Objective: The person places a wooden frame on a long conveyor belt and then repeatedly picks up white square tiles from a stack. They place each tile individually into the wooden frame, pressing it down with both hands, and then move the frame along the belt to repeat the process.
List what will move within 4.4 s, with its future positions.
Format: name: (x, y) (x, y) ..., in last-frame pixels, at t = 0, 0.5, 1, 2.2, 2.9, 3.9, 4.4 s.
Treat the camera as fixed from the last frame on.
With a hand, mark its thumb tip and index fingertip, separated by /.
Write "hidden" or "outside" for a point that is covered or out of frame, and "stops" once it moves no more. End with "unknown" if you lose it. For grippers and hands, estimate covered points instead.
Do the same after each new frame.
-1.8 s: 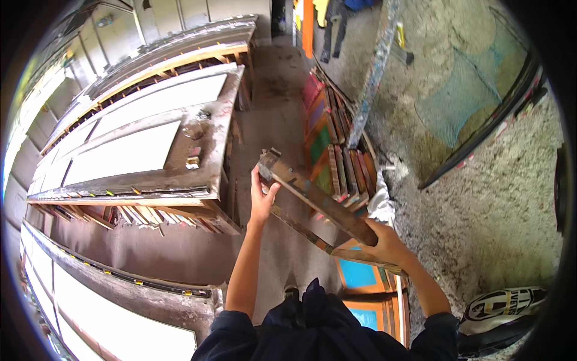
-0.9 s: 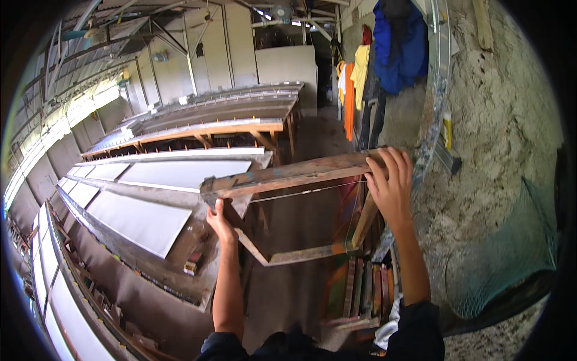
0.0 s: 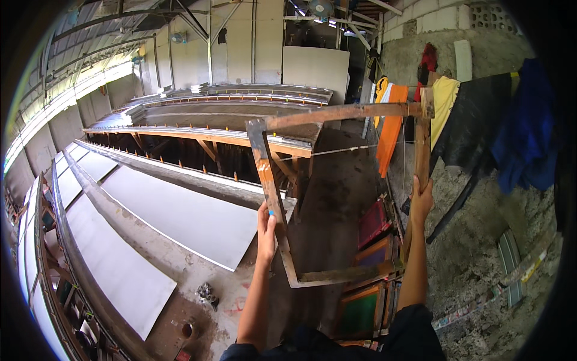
wooden frame: (344, 194) (337, 131) (293, 105) (298, 96) (289, 94) (222, 93) (187, 100)
left hand: (269, 211)/(267, 199) (286, 151)/(294, 154) (256, 134)/(264, 134) (267, 105)/(262, 106) (246, 106)/(247, 109) (186, 110)/(188, 111) (160, 117)/(160, 119)
right hand: (415, 177)/(423, 177) (388, 129)/(395, 126) (351, 113)/(355, 106) (335, 118)/(340, 115) (324, 107)/(330, 103) (256, 99)/(260, 96) (220, 101)/(223, 98)

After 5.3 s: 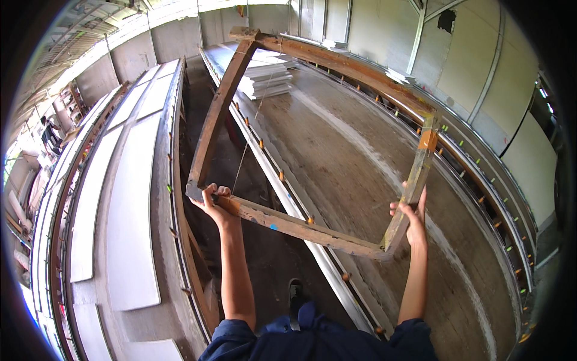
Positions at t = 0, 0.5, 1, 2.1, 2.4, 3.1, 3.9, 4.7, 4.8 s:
wooden frame: (314, 144) (284, 78) (241, 58) (217, 51) (208, 54) (212, 53) (204, 51) (208, 46) (208, 45)
left hand: (212, 184)/(195, 183) (228, 99)/(204, 98) (223, 93)/(201, 92) (202, 69)/(191, 71) (196, 69)/(186, 71) (203, 64)/(192, 64) (198, 58)/(189, 59) (202, 52)/(194, 52) (201, 52)/(194, 52)
right hand: (402, 201)/(417, 181) (347, 139)/(369, 131) (279, 95)/(302, 84) (233, 60)/(246, 53) (225, 61)/(236, 54) (227, 60)/(237, 57) (217, 53)/(225, 50) (218, 49)/(225, 47) (217, 48)/(224, 46)

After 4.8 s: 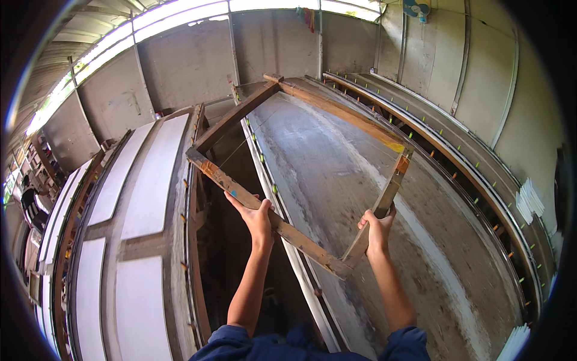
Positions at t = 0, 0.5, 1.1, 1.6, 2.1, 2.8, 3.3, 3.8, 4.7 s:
wooden frame: (302, 167) (249, 121) (234, 95) (230, 84) (230, 80) (239, 68) (243, 72) (251, 72) (257, 79)
left hand: (267, 202)/(225, 191) (233, 144)/(208, 142) (223, 109)/(204, 108) (212, 91)/(212, 94) (216, 86)/(217, 88) (234, 75)/(236, 76) (222, 74)/(231, 74) (237, 74)/(239, 76) (245, 73)/(249, 80)
right hand: (366, 214)/(388, 198) (295, 145)/(314, 135) (266, 109)/(280, 105) (256, 94)/(267, 91) (258, 81)/(262, 82) (251, 77)/(253, 79) (266, 76)/(270, 80) (274, 75)/(275, 79) (273, 82)/(277, 84)

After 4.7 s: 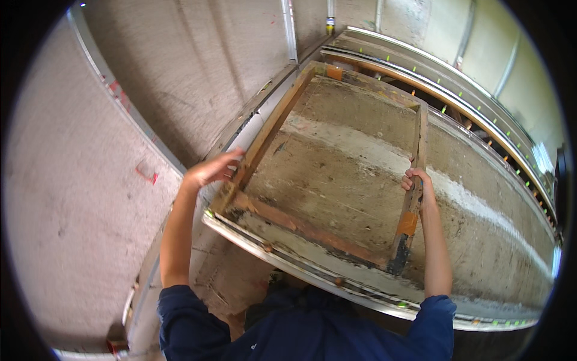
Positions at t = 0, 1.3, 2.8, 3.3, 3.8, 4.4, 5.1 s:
wooden frame: (334, 167) (310, 180) (308, 178) (315, 166) stops
left hand: (237, 147)/(242, 154) (262, 170)/(258, 146) (256, 174)/(251, 147) (347, 262)/(363, 241) (443, 326)/(457, 317) (480, 327)/(491, 319) (506, 334)/(515, 323)
right hand: (413, 169)/(410, 160) (370, 195)/(390, 187) (366, 202)/(385, 189) (405, 291)/(421, 277) (464, 316)/(473, 308) (489, 325)/(495, 319) (511, 336)/(518, 331)

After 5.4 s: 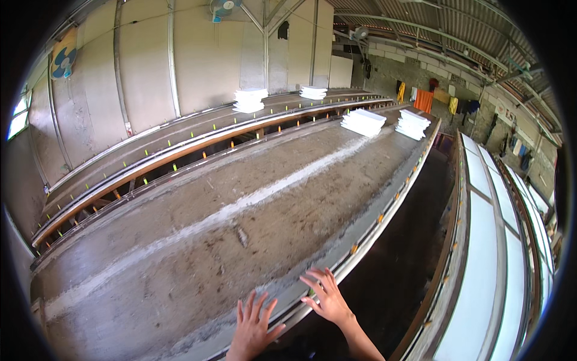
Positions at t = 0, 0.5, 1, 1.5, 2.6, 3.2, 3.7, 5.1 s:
white square tile: (415, 117) (415, 117) (415, 117) (415, 117) (415, 117) (411, 116) (409, 113) (405, 162)
left hand: (284, 327)/(273, 302) (354, 256)/(348, 236) (392, 201)/(389, 192) (397, 177)/(391, 170) (419, 141)/(417, 135) (413, 120)/(406, 120) (416, 117)/(410, 111) (430, 162)/(428, 164)
right hand: (301, 300)/(303, 277) (368, 235)/(366, 225) (413, 191)/(413, 186) (417, 162)/(416, 161) (421, 138)/(421, 137) (419, 116)/(417, 113) (417, 116)/(415, 112) (410, 147)/(402, 147)

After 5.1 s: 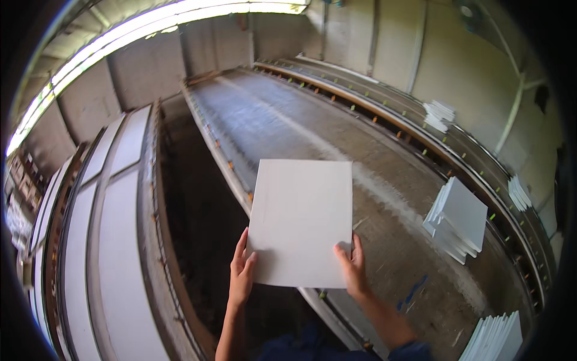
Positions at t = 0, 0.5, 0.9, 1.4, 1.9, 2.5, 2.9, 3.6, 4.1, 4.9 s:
white square tile: (301, 223) (328, 176) (324, 158) (307, 145) (263, 113) (247, 102) (235, 92) (234, 87) (220, 76) (217, 74)
left hand: (259, 251)/(249, 226) (291, 176)/(291, 156) (288, 153)/(294, 139) (277, 140)/(286, 125) (242, 110)/(247, 98) (226, 104)/(233, 93) (219, 94)/(225, 85) (219, 87)/(224, 82) (206, 77)/(210, 72) (205, 74)/(209, 71)
right hand: (338, 244)/(344, 227) (340, 195)/(352, 192) (318, 176)/(342, 178) (298, 156)/(321, 159) (256, 123)/(270, 123) (241, 108)/(255, 108) (227, 96)/(241, 96) (232, 90)/(241, 90) (217, 79)/(225, 77) (214, 74)/(221, 74)

